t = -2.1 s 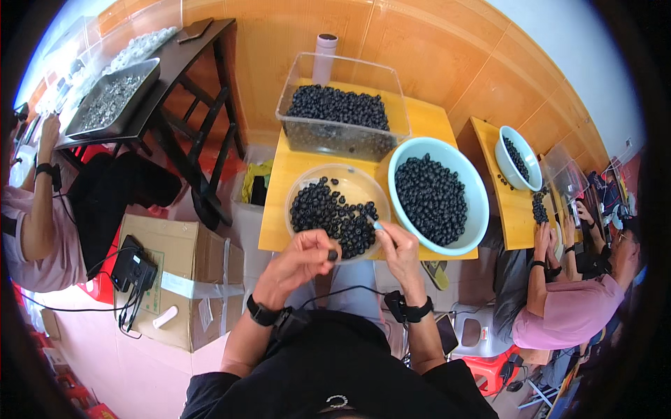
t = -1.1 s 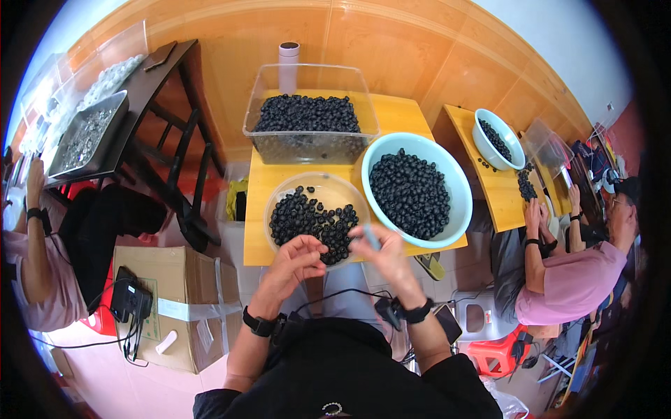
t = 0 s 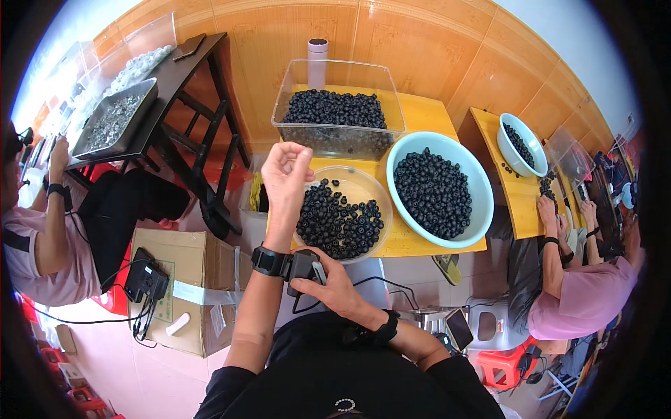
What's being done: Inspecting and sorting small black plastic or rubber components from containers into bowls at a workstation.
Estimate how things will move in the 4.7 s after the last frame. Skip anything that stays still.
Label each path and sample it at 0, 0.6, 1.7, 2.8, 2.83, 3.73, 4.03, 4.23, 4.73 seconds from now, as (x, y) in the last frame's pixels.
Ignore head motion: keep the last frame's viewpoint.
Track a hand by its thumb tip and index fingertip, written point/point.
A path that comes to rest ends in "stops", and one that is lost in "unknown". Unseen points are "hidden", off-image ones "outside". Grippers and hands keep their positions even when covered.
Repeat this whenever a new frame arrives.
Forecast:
small blue-handled trimming knife: (320, 272) (374, 258) (378, 230) (347, 252) (347, 252) (356, 259) (359, 266) (376, 258) (437, 219)
small black plastic cap: hidden hidden (331, 231) (339, 246) (338, 246) (340, 263) (344, 269) (359, 262) hidden
left hand: (308, 150)/(303, 150) (309, 210)/(308, 202) (325, 231)/(327, 221) (329, 245)/(331, 239) (329, 245)/(331, 240) (335, 264)/(336, 249) (338, 268)/(339, 255) (343, 261)/(343, 252) (308, 223)/(307, 217)
right hand: (293, 286)/(292, 257) (354, 261)/(348, 255) (375, 236)/(366, 234) (352, 259)/(352, 247) (353, 259)/(352, 247) (340, 268)/(341, 259) (341, 275)/(343, 266) (362, 267)/(362, 256) (423, 219)/(427, 205)

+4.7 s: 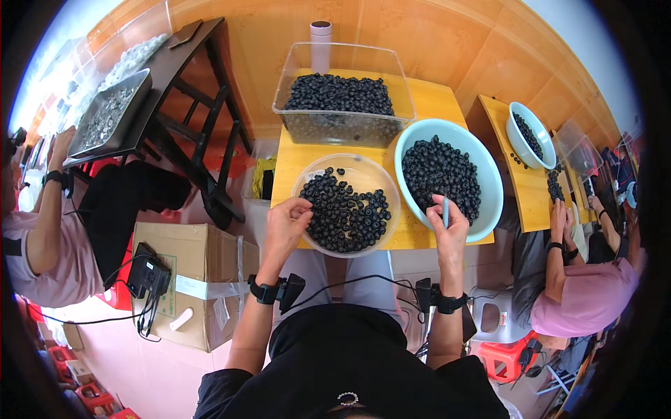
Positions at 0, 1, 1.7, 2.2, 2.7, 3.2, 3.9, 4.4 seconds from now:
small blue-handled trimming knife: (446, 211) (423, 219) (360, 241) (380, 215) (359, 242) (359, 240) (367, 255) (414, 216)
small black plastic cap: hidden (350, 221) (353, 233) (349, 250) (346, 234) (346, 241) (350, 260) (395, 215)
left hand: (311, 214)/(310, 208) (342, 218)/(346, 213) (342, 230)/(349, 224) (340, 240)/(343, 237) (335, 232)/(338, 227) (335, 236)/(338, 229) (345, 261)/(349, 248) (337, 242)/(336, 232)
right hand: (431, 211)/(435, 196) (418, 225)/(415, 217) (366, 248)/(365, 234) (380, 229)/(380, 218) (366, 247)/(365, 236) (364, 249)/(363, 236) (352, 266)/(352, 259) (392, 229)/(395, 214)

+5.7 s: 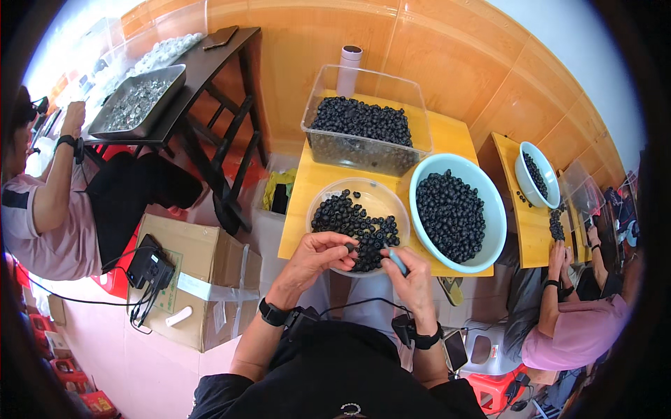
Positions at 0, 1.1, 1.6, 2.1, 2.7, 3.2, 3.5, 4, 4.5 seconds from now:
small blue-handled trimming knife: (397, 261) (362, 265) (360, 265) (368, 263) (361, 267) (385, 258) (373, 270) (381, 280) (466, 232)
small black plastic cap: (349, 247) (350, 256) (351, 258) (350, 259) (353, 260) (351, 263) (354, 273) (365, 281) hidden
left hand: (345, 250)/(353, 242) (340, 256)/(345, 248) (340, 255)/(344, 250) (340, 255)/(343, 251) (343, 257)/(345, 253) (344, 260)/(343, 255) (349, 270)/(349, 258) (357, 278)/(359, 267) (366, 249)/(366, 245)
right hand: (388, 261)/(390, 252) (361, 271)/(364, 262) (361, 270)/(365, 261) (373, 267)/(374, 259) (363, 274)/(366, 265) (376, 261)/(380, 251) (354, 278)/(357, 268) (362, 286)/(365, 277) (451, 229)/(459, 214)

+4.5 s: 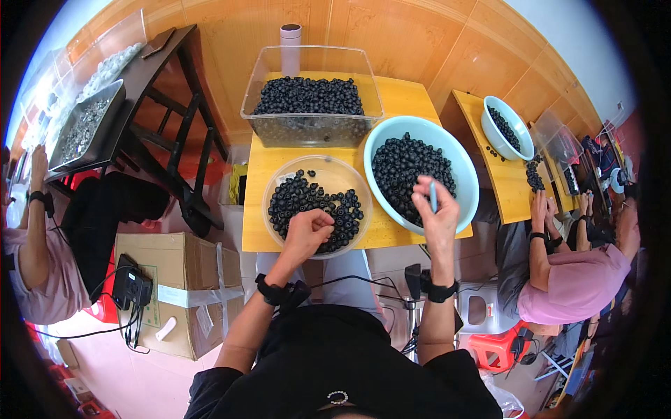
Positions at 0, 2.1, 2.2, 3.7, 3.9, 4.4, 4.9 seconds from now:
small blue-handled trimming knife: (433, 196) (361, 218) (356, 220) (331, 251) (367, 216) (410, 206) (413, 206)
small black plastic cap: hidden (321, 243) (319, 240) hidden (351, 203) hidden hidden
left hand: (331, 228)/(330, 224) (312, 242)/(316, 236) (311, 241)/(315, 235) (313, 248)/(316, 241) (313, 242)/(316, 237) (334, 235)/(336, 229) (354, 231)/(359, 223)
right hand: (416, 195)/(422, 178) (358, 223)/(360, 216) (359, 226)/(361, 219) (322, 259)/(324, 243) (360, 221)/(362, 205) (405, 207)/(409, 200) (404, 204)/(407, 201)

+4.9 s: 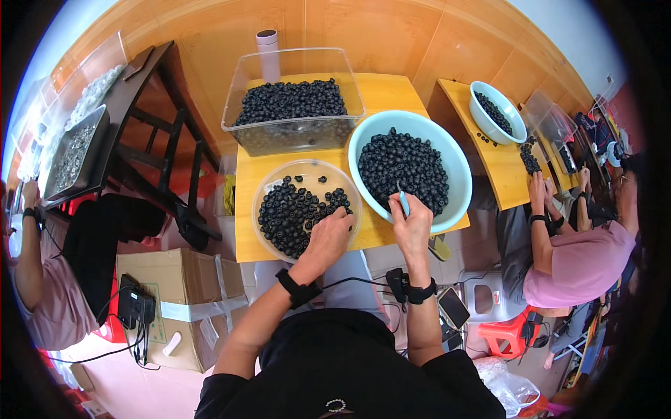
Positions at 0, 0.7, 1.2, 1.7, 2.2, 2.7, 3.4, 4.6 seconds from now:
small blue-handled trimming knife: (404, 202) (370, 231) (335, 253) (327, 250) (348, 229) (324, 252) (328, 259) (403, 200)
left hand: (347, 232)/(351, 224) (311, 239)/(319, 231) (307, 241)/(316, 232) (308, 243)/(313, 235) (303, 249)/(306, 242) (302, 246)/(306, 239) (310, 253)/(311, 244) (322, 243)/(320, 234)
right hand: (394, 201)/(397, 197) (361, 237)/(356, 226) (338, 259)/(337, 247) (332, 257)/(333, 245) (350, 236)/(351, 228) (328, 260)/(328, 248) (320, 265)/(318, 247) (396, 202)/(401, 196)

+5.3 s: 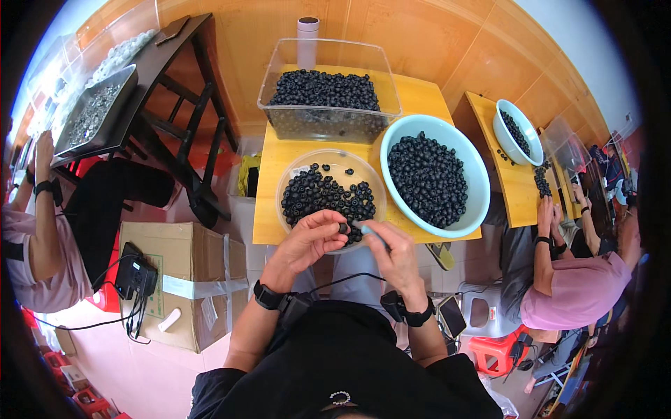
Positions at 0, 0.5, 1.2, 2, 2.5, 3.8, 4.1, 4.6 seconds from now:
small blue-handled trimming knife: (364, 229) (351, 239) (373, 218) (344, 242) (350, 252) (425, 204) (425, 204) (360, 231)
small black plastic cap: (343, 228) (342, 231) (331, 236) (335, 234) hidden hidden hidden hidden
left hand: (332, 224)/(340, 218) (332, 229)/(337, 223) (323, 234)/(326, 229) (324, 232)/(326, 227) (331, 244)/(334, 233) (336, 230)/(341, 224) (326, 222)/(331, 213) (328, 225)/(333, 217)
right hand: (370, 234)/(368, 222) (355, 246)/(355, 232) (376, 224)/(377, 217) (350, 248)/(349, 234) (341, 256)/(342, 239) (420, 204)/(424, 200) (421, 205)/(424, 200) (364, 238)/(365, 223)

